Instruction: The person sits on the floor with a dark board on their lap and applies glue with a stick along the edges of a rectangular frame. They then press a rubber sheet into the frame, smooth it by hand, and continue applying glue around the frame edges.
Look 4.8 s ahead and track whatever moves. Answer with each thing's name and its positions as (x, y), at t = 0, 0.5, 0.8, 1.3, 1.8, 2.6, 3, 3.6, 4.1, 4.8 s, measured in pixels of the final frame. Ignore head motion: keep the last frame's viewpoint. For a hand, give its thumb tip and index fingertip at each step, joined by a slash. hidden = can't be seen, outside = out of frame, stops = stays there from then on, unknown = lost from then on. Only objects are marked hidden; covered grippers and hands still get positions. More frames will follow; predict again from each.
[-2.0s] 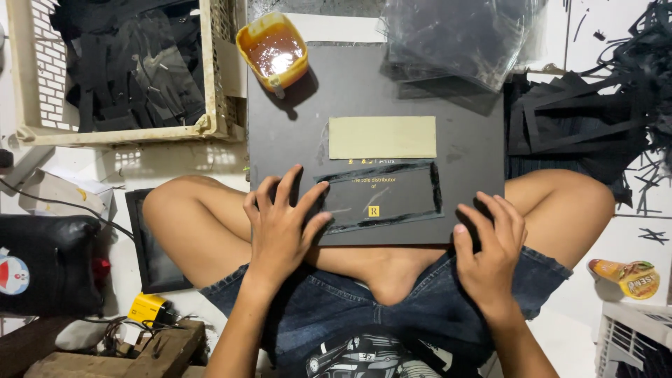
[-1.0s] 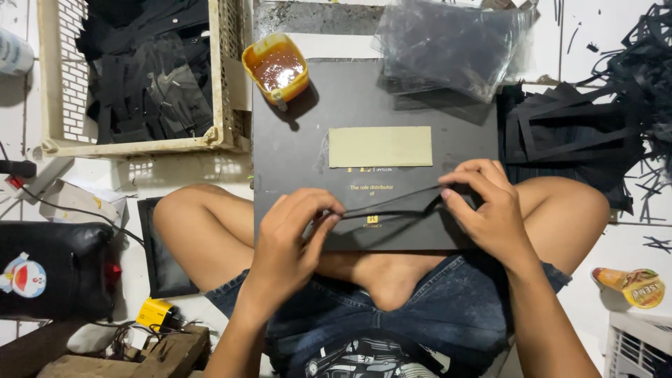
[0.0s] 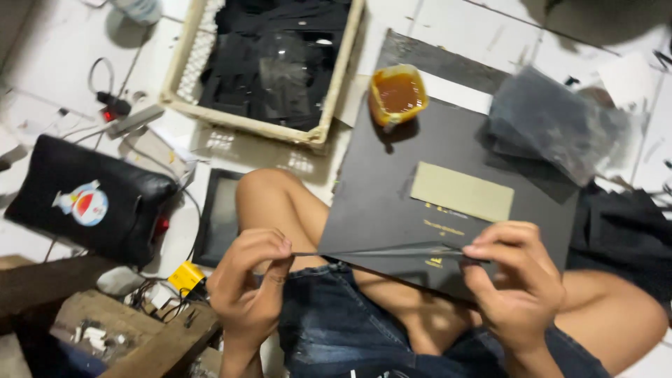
black frame with clear film: (378, 253) (200, 218) (172, 214) (204, 222) (219, 217) (224, 217) (225, 214) (221, 203) stops
left hand: (295, 256)/(287, 254) (140, 259)/(134, 252) (152, 273)/(145, 271) (204, 272)/(203, 269) (219, 267)/(211, 266) (217, 257)/(200, 263) (221, 255)/(204, 261) (239, 243)/(181, 219) (240, 247)/(190, 217) (257, 243)/(191, 213)
right hand: (467, 266)/(470, 253) (230, 169)/(226, 157) (191, 167)/(187, 162) (225, 171)/(221, 171) (236, 170)/(236, 164) (240, 172)/(248, 167) (239, 173)/(250, 168) (282, 224)/(270, 201) (317, 256)/(305, 235) (341, 266)/(335, 240)

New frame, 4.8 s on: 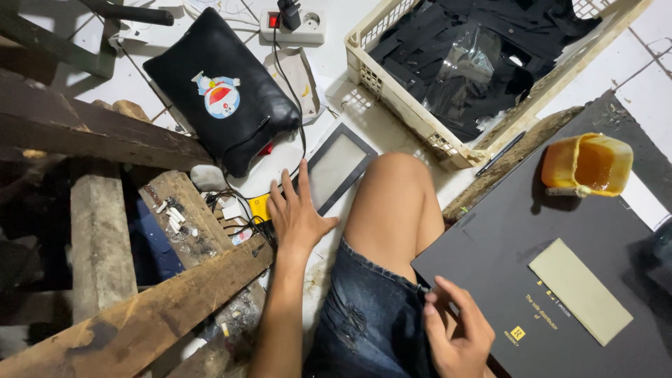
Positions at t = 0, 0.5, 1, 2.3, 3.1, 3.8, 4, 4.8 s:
dark blue-gray rectangular frame: hidden hidden hidden hidden outside outside outside (590, 341)
left hand: (334, 219)/(301, 161) (364, 171)/(346, 114) (367, 169)/(346, 116) outside outside outside (581, 375)/outside (533, 314)/(562, 297)
right hand: (428, 309)/(439, 282) (435, 308)/(443, 284) (435, 306)/(445, 280) outside outside outside outside outside

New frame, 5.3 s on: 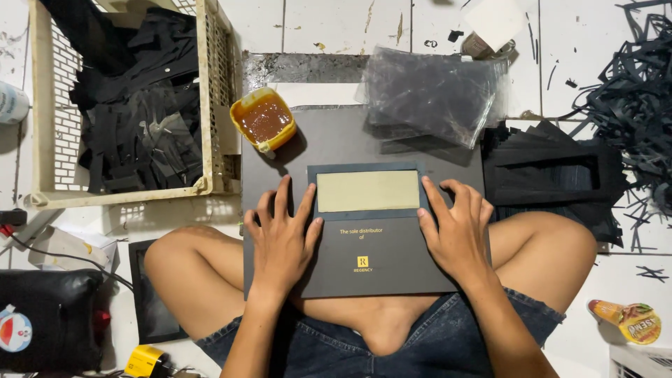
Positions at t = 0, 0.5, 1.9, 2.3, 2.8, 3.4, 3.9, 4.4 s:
left hand: (322, 219)/(314, 186) (320, 215)/(316, 184) (321, 214)/(319, 184) (321, 214)/(317, 185) (321, 214)/(318, 184) (320, 212)/(316, 184) (319, 206)/(317, 179) (315, 204)/(314, 176)
right hand: (420, 210)/(422, 180) (415, 208)/(420, 181) (420, 192)/(425, 196) (419, 191)/(430, 185) (419, 204)/(427, 181) (425, 199)/(428, 184) (422, 195)/(414, 177) (406, 195)/(412, 174)

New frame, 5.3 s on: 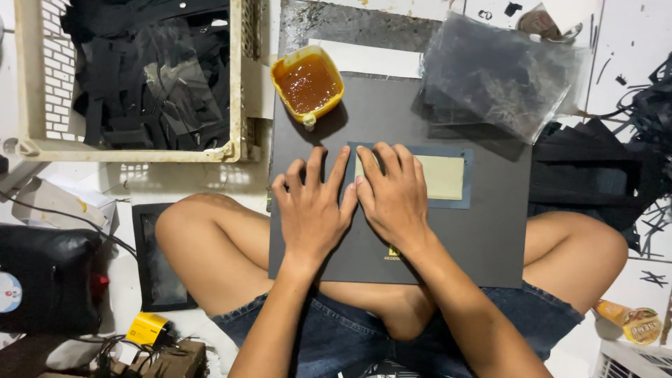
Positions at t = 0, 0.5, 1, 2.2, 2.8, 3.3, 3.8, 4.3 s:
dark blue-gray rectangular frame: (410, 175) (411, 177) (413, 179) (417, 190) stops
dark gray board with gold logo: (400, 181) (400, 181) (400, 181) (400, 181) (408, 186) (405, 186) (403, 201) (408, 201)
left hand: (351, 184)/(349, 150) (344, 180)/(352, 149) (346, 181)/(353, 150) (351, 182)/(359, 151) (310, 197)/(292, 169) (314, 214)/(289, 185) (312, 233)/(287, 203) (382, 209)/(383, 170)
right hand: (358, 176)/(358, 148) (369, 184)/(364, 154) (372, 177)/(366, 148) (468, 198)/(484, 157) (526, 215)/(547, 201) (518, 226)/(530, 211) (516, 242)/(531, 224) (457, 215)/(473, 174)

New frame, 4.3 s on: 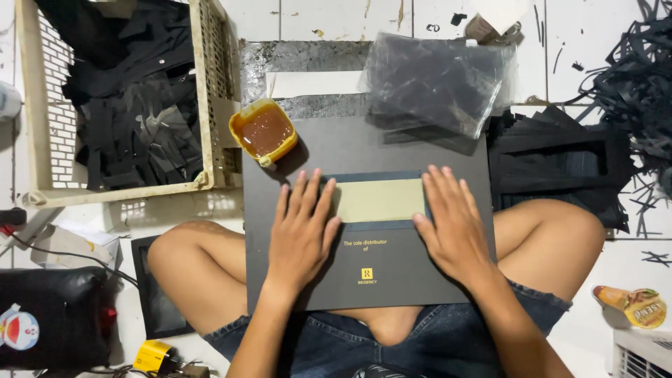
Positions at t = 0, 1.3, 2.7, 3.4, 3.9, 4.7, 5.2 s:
left hand: (340, 216)/(334, 179) (322, 206)/(322, 176) (320, 212)/(319, 179) (316, 211)/(315, 178) (287, 211)/(291, 206) (280, 184)/(268, 173) (290, 169)/(274, 169)
right hand: (416, 214)/(425, 174) (398, 213)/(400, 178) (433, 215)/(442, 170) (310, 183)/(305, 167) (262, 168)/(253, 158) (338, 181)/(327, 140) (314, 164)/(321, 142)

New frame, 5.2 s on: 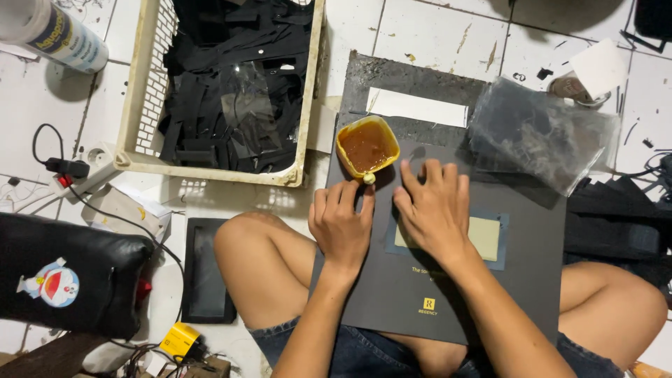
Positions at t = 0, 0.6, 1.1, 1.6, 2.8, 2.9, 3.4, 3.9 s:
white glue applicator stick: (369, 180) (367, 178) (382, 181) (415, 153) (440, 178) (478, 189) (505, 221) (415, 201)
left hand: (371, 188)/(360, 185) (350, 197)/(362, 182) (356, 192)/(357, 175) (355, 193)/(359, 180) (352, 195)/(355, 185) (357, 195)/(359, 186) (382, 203)/(387, 194) (385, 206)/(387, 198)
right hand: (396, 188)/(402, 167) (361, 189)/(374, 176) (388, 195)/(377, 189) (421, 161)/(425, 146) (462, 173)/(455, 164) (506, 184)/(494, 172) (519, 226)/(517, 212) (416, 206)/(416, 199)

